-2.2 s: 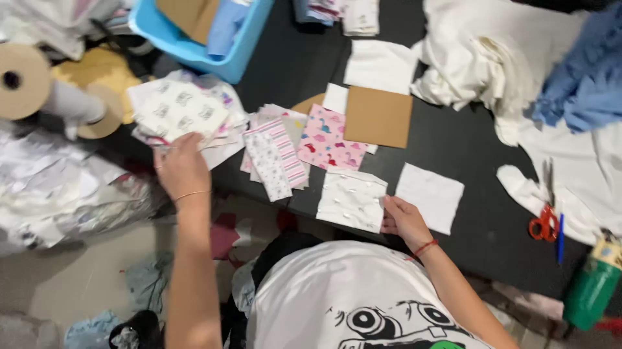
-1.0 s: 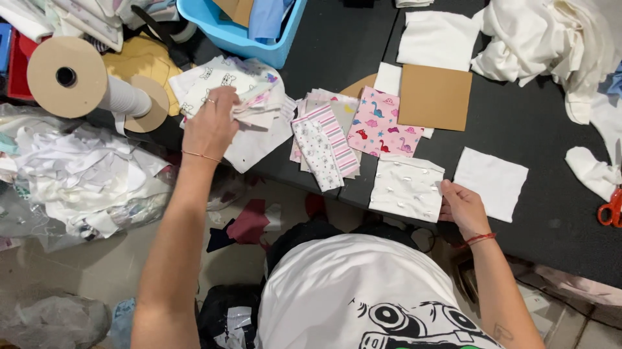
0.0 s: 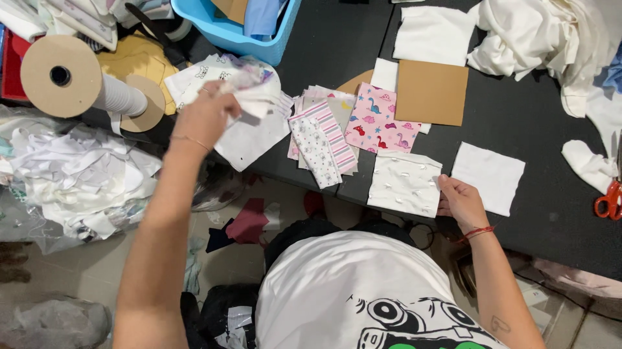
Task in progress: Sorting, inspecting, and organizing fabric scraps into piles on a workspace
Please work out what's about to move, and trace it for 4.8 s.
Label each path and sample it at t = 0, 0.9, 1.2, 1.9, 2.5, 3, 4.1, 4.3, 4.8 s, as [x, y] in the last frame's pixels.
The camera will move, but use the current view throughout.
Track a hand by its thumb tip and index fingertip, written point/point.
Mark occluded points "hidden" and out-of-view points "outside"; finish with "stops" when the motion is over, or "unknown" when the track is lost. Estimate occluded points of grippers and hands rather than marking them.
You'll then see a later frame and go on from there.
plain white fabric square: [249, 140] [234, 113] [236, 114] [253, 147] stops
bunch of fabric scraps with bunny print: [237, 83] [219, 81] [220, 82] [227, 89] [222, 94] [222, 95] [225, 98] stops
left hand: [229, 111]/[238, 116] [223, 100]/[220, 103] [223, 105]/[222, 110] [225, 119]/[233, 116] [216, 115]/[224, 88] [210, 113]/[226, 103] [209, 113]/[217, 100] [220, 128]/[235, 127] [208, 123]/[217, 92]

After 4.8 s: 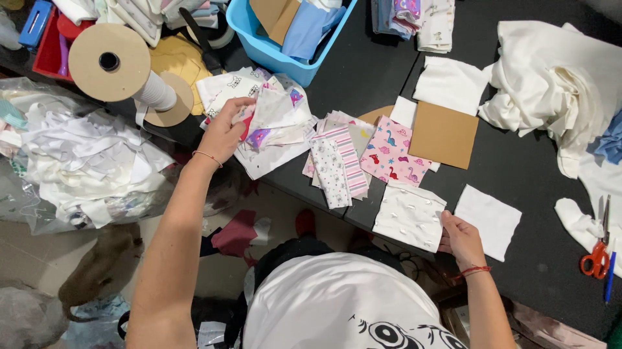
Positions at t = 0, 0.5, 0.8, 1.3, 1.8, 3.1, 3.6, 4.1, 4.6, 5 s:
brown cardboard square: [443, 135] [443, 135] [443, 135] [443, 135] [443, 135] [562, 174] stops
pink dinosaur-print fabric square: [395, 153] [395, 153] [395, 153] [395, 153] [395, 153] [407, 150] [533, 204] [530, 173] [437, 203] [438, 203]
white fabric with gray star print: [330, 173] [330, 173] [330, 173] [330, 173] [330, 173] [330, 173] [330, 173] [330, 173] [329, 160] [322, 153]
bunch of fabric scraps with bunny print: [258, 107] [251, 105] [252, 104] [240, 103] [257, 107] stops
left hand: [239, 127]/[253, 100] [260, 148]/[272, 133] [263, 149]/[270, 140] [271, 145]/[270, 141] [165, 171]/[135, 145] [392, 136]/[370, 121] [530, 213]/[533, 205] [407, 191]/[409, 189] [362, 182]/[350, 184] [343, 170]/[335, 173]
right hand: [444, 212]/[436, 220] [445, 212]/[436, 223] [447, 213]/[438, 222] [442, 213]/[438, 218] [443, 215]/[437, 224] [577, 202]/[621, 199] [513, 221]/[531, 186] [528, 185]/[528, 177] [448, 214]/[443, 208] [449, 217]/[442, 210]

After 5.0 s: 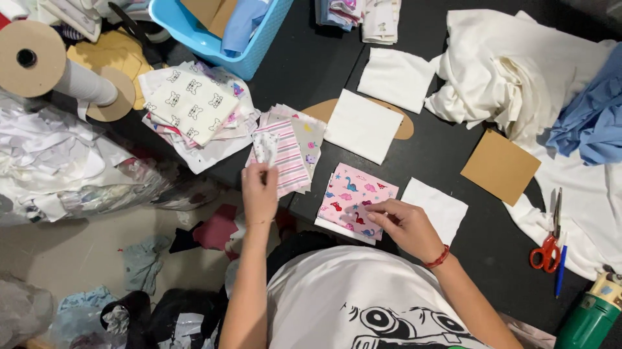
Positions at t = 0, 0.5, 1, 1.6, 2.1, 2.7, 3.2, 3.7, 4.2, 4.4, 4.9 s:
pink dinosaur-print fabric square: [356, 202] [355, 201] [355, 202] [356, 205] [357, 218] stops
pink striped fabric piece: [290, 157] [279, 157] [285, 157] [273, 155] [374, 186] [368, 186] [370, 190] [353, 194] [265, 194] [237, 205] [269, 155]
white fabric with gray star print: [264, 151] [257, 165] [266, 155] [298, 154] [377, 167] [368, 167] [364, 173] [372, 188] [364, 183] [379, 164] [352, 154]
left hand: [275, 169]/[267, 171] [241, 162]/[247, 159] [273, 166]/[236, 149] [288, 163]/[276, 163] [369, 212]/[372, 194] [365, 205]/[354, 185] [365, 204]/[350, 198] [356, 196]/[347, 198] [263, 188]/[262, 176] [235, 195]/[234, 188] [266, 152]/[251, 123]
right hand: [370, 215]/[365, 208] [366, 213]/[361, 208] [369, 213]/[365, 207] [366, 216]/[360, 212] [378, 185]/[367, 186] [376, 202]/[367, 191] [364, 214]/[358, 198] [359, 206]/[353, 192] [371, 180]/[371, 171] [371, 177]/[372, 165] [341, 165]/[347, 147]

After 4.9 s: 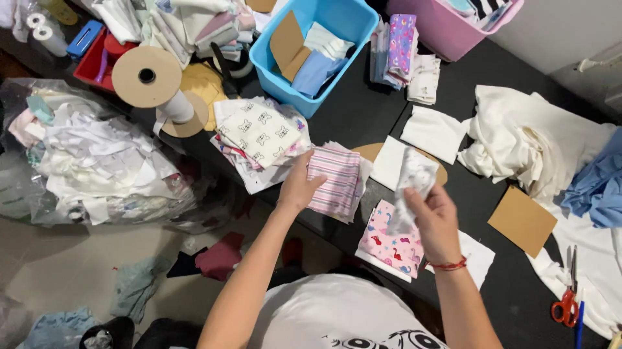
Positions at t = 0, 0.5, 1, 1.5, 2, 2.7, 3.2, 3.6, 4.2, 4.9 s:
pink dinosaur-print fabric square: [391, 240] [391, 240] [390, 239] [359, 184] [342, 180] [325, 167] stops
cream fabric square with small pattern: [377, 264] [377, 264] [378, 263] [323, 177] [312, 176] [319, 168] [319, 168] hidden hidden hidden
plain white fabric square: [474, 258] [474, 258] [474, 258] [474, 258] [474, 258] [474, 258] [435, 243] [346, 188] [338, 188] [339, 188]
pink striped fabric piece: [333, 180] [311, 206] [311, 206] hidden hidden hidden hidden hidden hidden hidden
white fabric with gray star print: [412, 186] [332, 177] [332, 177] [332, 177] [332, 177] hidden hidden hidden hidden hidden
left hand: [325, 178]/[312, 152] [275, 220]/[273, 202] [295, 219]/[297, 204] [295, 225]/[298, 211] [285, 231]/[287, 216] [325, 235]/[328, 225] [374, 256]/[375, 240] [332, 244]/[331, 232] [309, 187]/[301, 174] [330, 185]/[313, 181]
right hand: [409, 193]/[412, 179] [373, 194]/[383, 178] [396, 241]/[405, 234] [364, 189]/[368, 185] [307, 210]/[315, 187] [377, 211]/[376, 203] [444, 250]/[448, 247] [360, 213]/[362, 203] [355, 197]/[363, 184] [356, 188]/[365, 179]

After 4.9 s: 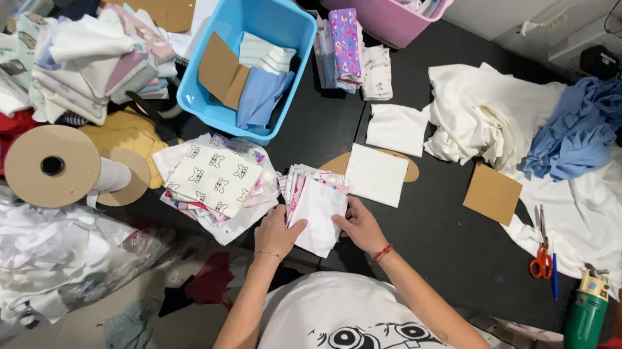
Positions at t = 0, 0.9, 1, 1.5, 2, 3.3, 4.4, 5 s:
bunch of fabric scraps with bunny print: [214, 178] [214, 178] [215, 177] [212, 171] [210, 164] [214, 162] stops
left hand: [306, 221]/[288, 216] [294, 214]/[277, 204] [275, 216]/[265, 202] [236, 199]/[233, 185] [234, 191]/[218, 169] [222, 181]/[213, 184] [225, 188]/[217, 174] [219, 184]/[210, 176]
right hand: [334, 216]/[341, 200] [336, 209]/[341, 200] [337, 208]/[343, 199] [336, 209]/[345, 198] [335, 209]/[343, 198] [337, 209]/[345, 198] [336, 209]/[347, 197] [265, 226]/[263, 221]

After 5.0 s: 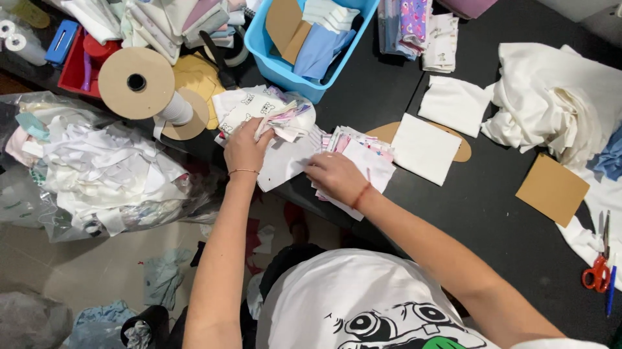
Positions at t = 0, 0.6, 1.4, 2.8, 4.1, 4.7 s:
plain white fabric square: [288, 163] [273, 164] [430, 211] [426, 210] stops
bunch of fabric scraps with bunny print: [266, 112] [265, 112] [271, 124] [271, 126] [265, 122] [258, 119]
left hand: [272, 131]/[264, 123] [267, 128]/[261, 119] [291, 170]/[286, 144] [292, 167]/[283, 155] [276, 145]/[273, 144] [263, 143]/[264, 141]
right hand: [309, 177]/[307, 171] [288, 160]/[290, 156] [456, 193]/[448, 189] [448, 212]/[454, 206] [298, 137]/[298, 130] [290, 136]/[292, 138]

